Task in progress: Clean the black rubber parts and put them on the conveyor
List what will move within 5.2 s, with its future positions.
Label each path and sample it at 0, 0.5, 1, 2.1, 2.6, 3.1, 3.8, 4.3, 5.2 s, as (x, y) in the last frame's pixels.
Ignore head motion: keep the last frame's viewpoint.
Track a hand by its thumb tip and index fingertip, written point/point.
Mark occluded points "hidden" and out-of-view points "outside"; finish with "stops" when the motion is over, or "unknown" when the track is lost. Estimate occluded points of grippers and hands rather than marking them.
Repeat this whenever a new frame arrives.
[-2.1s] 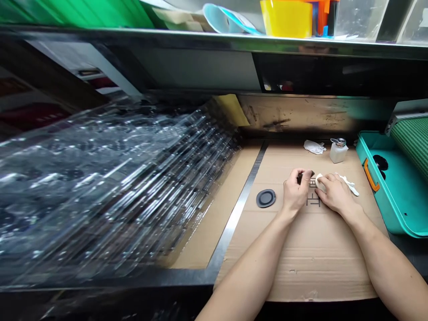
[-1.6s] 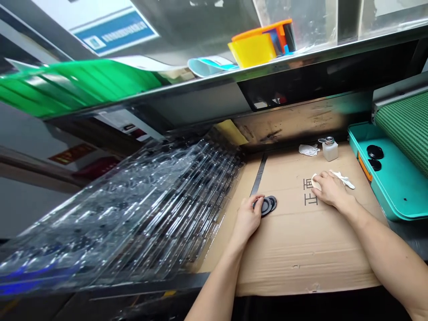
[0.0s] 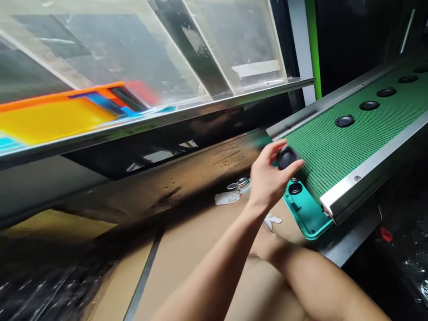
black oval rubber part: (286, 159) (218, 240) (239, 230) (238, 225) (237, 228) (242, 229) (242, 230) (237, 232) (239, 228)
cream half-round sponge pad: (232, 233) (229, 226) (203, 236) (212, 228) (216, 243) (227, 250) (218, 228) (216, 236) (215, 246)
left hand: (302, 164)/(289, 147) (205, 239)/(198, 237) (198, 233)/(219, 224) (210, 233)/(217, 227) (205, 234)/(217, 224) (212, 232)/(225, 226) (216, 233)/(225, 225) stops

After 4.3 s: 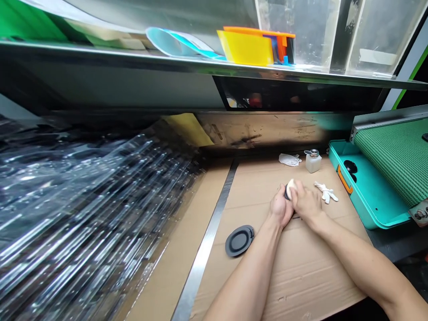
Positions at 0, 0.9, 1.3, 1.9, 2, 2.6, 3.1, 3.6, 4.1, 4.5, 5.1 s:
black oval rubber part: (287, 193) (291, 191) (290, 191) (283, 188) (284, 192) (288, 197) (289, 203) (293, 203) (299, 204) (297, 205) (300, 205)
cream half-round sponge pad: (291, 188) (291, 196) (295, 184) (300, 202) stops
small white cloth: (326, 193) (326, 193) (326, 193) (318, 187) (314, 184) (298, 188) (294, 193) hidden hidden hidden hidden
left hand: (284, 186)/(296, 182) (284, 186)/(296, 182) (283, 186)/(293, 182) (277, 181)/(283, 177) (279, 180)/(289, 182) (286, 180)/(299, 189) (287, 185)/(299, 201) (294, 186)/(297, 207) (296, 191)/(298, 206) (297, 192)/(296, 208) (299, 192)/(299, 210)
right hand: (292, 190)/(296, 184) (292, 192)/(294, 185) (296, 186)/(299, 180) (316, 185)/(316, 185) (314, 185)/(314, 187) (299, 189)/(294, 189) (296, 194)/(294, 196) (298, 195)/(300, 201) (300, 196)/(302, 201) (301, 196)/(303, 203) (302, 198)/(303, 204)

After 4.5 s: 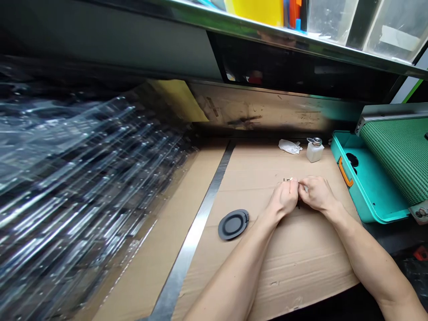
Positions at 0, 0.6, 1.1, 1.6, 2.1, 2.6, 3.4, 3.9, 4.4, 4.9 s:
black oval rubber part: (298, 193) (299, 193) (287, 183) (283, 181) (284, 173) (287, 176) (278, 185) (255, 170) stops
black oval rubber part: outside outside outside outside outside outside outside outside outside (384, 149)
cream half-round sponge pad: (301, 190) (301, 190) (301, 190) (301, 190) (301, 190) (302, 183) (302, 182) (314, 185) stops
small white cloth: hidden hidden (314, 178) (317, 178) (327, 189) stops
left hand: (298, 181)/(296, 197) (299, 181)/(298, 199) (283, 177)/(295, 181) (277, 176)/(289, 175) (296, 175)/(274, 158) (299, 179)/(280, 158) (286, 190)/(279, 174) (267, 170)/(259, 152) outside (384, 147)/(375, 146)
right hand: (301, 185)/(302, 192) (301, 187)/(302, 193) (307, 178)/(304, 181) (315, 178)/(313, 180) (294, 193)/(293, 186) (299, 186)/(299, 180) (299, 187)/(298, 180) (299, 189)/(299, 184) unknown

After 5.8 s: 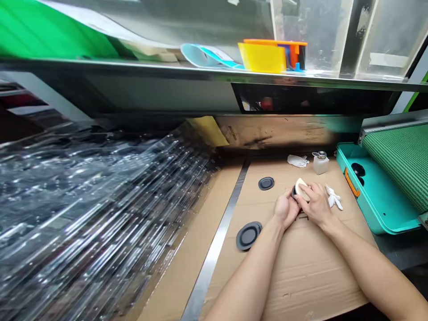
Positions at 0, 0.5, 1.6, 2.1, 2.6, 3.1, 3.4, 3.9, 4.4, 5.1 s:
cream half-round sponge pad: (301, 187) (296, 192) (310, 189) (324, 180) (329, 185) (327, 193) stops
small white cloth: (334, 198) (334, 198) (334, 198) (334, 198) (334, 198) (325, 170) (329, 156) (323, 153) (321, 159) (299, 189)
left hand: (292, 186)/(297, 182) (294, 186)/(300, 183) (293, 185)/(299, 184) (284, 182)/(291, 181) (287, 181)/(294, 179) (289, 181)/(296, 180) (290, 180)/(297, 179) (290, 179)/(298, 180) (288, 181)/(297, 180) (292, 183)/(299, 184)
right hand: (299, 194)/(299, 184) (298, 194)/(296, 185) (308, 188)/(309, 183) (326, 179)/(327, 174) (328, 195)/(335, 190) (330, 164)/(334, 171) (330, 154)/(330, 151) (326, 152)/(325, 153) (322, 153)/(321, 151) (302, 193)/(298, 193)

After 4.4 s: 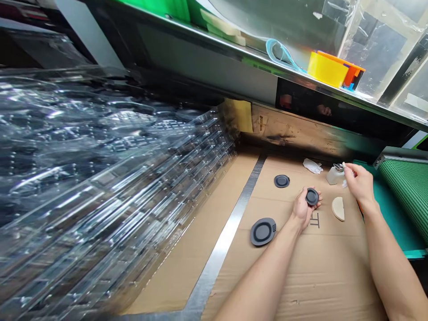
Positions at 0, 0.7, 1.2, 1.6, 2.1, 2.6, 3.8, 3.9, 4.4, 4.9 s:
cream half-round sponge pad: (338, 209) (338, 209) (338, 209) (338, 209) (338, 209) (338, 209) (338, 209) (337, 208) (324, 194) (312, 199)
small white cloth: (344, 174) (318, 198) (315, 195) (317, 195) hidden hidden hidden hidden (350, 216) (350, 216)
left hand: (306, 187)/(313, 187) (309, 189)/(315, 192) (310, 190)/(315, 192) (310, 191)/(317, 192) (311, 192)/(317, 194) (310, 192)/(316, 194) (298, 190)/(308, 189) (298, 190)/(308, 189) (301, 188)/(309, 187) (305, 190)/(314, 189)
right hand: (345, 169)/(342, 166) (317, 201)/(312, 200) (315, 198)/(310, 199) (316, 200)/(312, 202) (314, 201)/(310, 202) (314, 200)/(310, 201) (345, 200)/(343, 201) (339, 198)/(342, 200) (317, 201)/(317, 193) (310, 201)/(307, 194)

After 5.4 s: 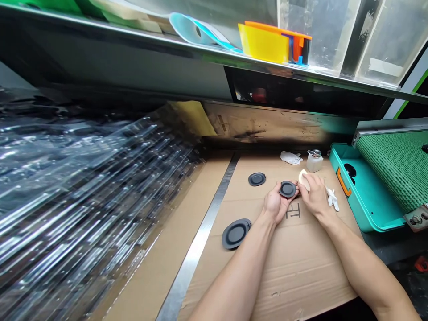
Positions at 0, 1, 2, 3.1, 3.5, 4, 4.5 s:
black oval rubber part: (288, 189) (284, 192) (287, 190) (285, 187) (294, 198) (294, 200) (297, 201)
cream half-round sponge pad: (304, 179) (289, 186) (312, 180) (305, 202) (305, 202) hidden hidden
small white cloth: (332, 198) (332, 198) (332, 198) (332, 209) (309, 206) (308, 202) (305, 195)
left hand: (280, 182)/(290, 181) (282, 184)/(293, 179) (279, 185)/(290, 180) (275, 178)/(292, 181) (288, 180)/(303, 195) (289, 180)/(302, 197) (293, 182)/(301, 201)
right hand: (300, 184)/(302, 174) (290, 188)/(294, 180) (310, 180)/(313, 179) (326, 190)/(327, 190) (301, 186)/(297, 187) (299, 192)/(296, 193) (301, 192)/(299, 196)

